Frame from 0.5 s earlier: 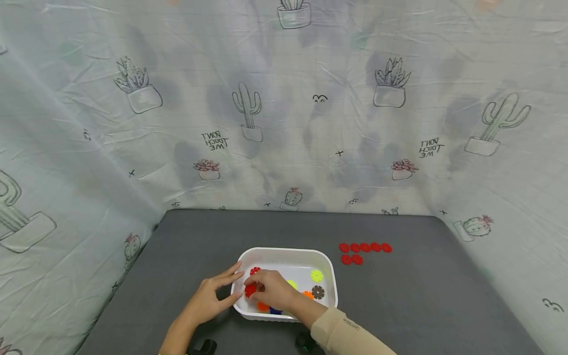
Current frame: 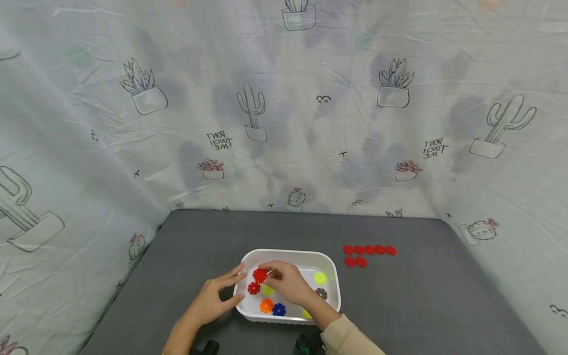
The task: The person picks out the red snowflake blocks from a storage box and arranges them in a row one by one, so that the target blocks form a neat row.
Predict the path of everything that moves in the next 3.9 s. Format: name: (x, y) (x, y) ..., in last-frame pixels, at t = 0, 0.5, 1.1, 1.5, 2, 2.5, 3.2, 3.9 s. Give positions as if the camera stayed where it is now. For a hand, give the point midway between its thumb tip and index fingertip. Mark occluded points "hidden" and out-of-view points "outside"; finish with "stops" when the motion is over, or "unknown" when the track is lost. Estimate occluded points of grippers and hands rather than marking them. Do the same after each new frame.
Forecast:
red snowflake block: (260, 276) (293, 261) (346, 250) (367, 249) (374, 255) stops
right hand: (257, 277) (292, 263) (346, 253) (368, 252) (375, 257) (375, 260) (374, 257) (341, 252)

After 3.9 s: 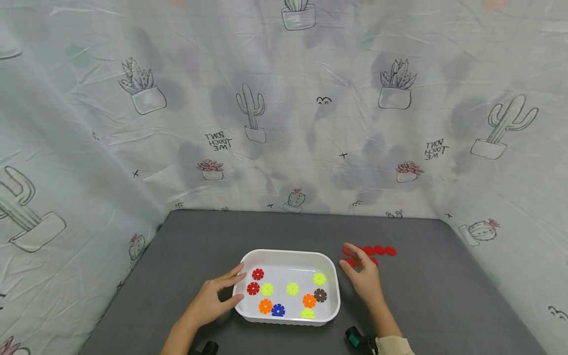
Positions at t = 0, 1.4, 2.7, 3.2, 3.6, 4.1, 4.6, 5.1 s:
red snowflake block: (253, 289) (253, 289) (253, 288) (253, 289) (254, 288) (256, 277) (259, 264) (285, 256)
right hand: (342, 255) (251, 267) (247, 291) (248, 296) (247, 295) (249, 281) (255, 266) (282, 259)

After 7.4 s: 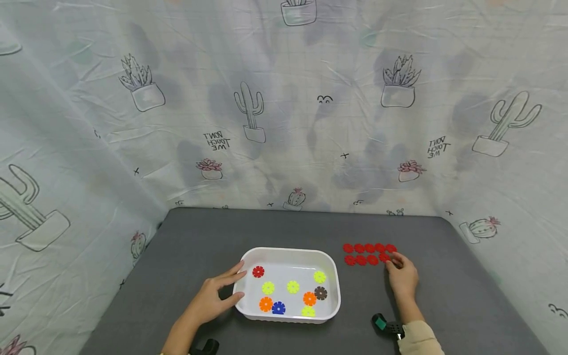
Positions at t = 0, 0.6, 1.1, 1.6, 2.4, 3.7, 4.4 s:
right hand: (390, 258) (385, 256) (351, 242) (295, 238) (252, 250) (252, 273) (251, 278)

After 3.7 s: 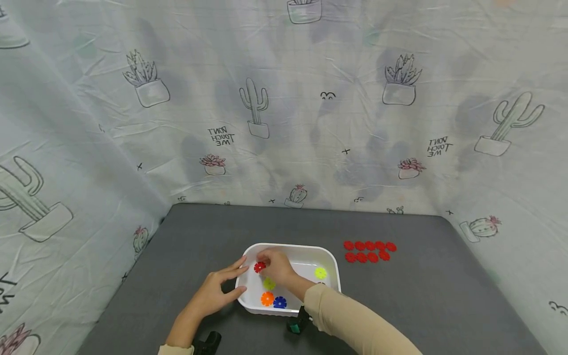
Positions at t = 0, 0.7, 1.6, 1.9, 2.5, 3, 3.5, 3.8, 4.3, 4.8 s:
red snowflake block: (259, 267) (257, 270) (255, 269) (257, 267) (259, 264) (281, 253) (325, 246) (356, 243) (390, 249) (400, 255)
right hand: (254, 268) (253, 273) (249, 272) (248, 271) (254, 266) (277, 255) (323, 247) (355, 245) (394, 251) (401, 256)

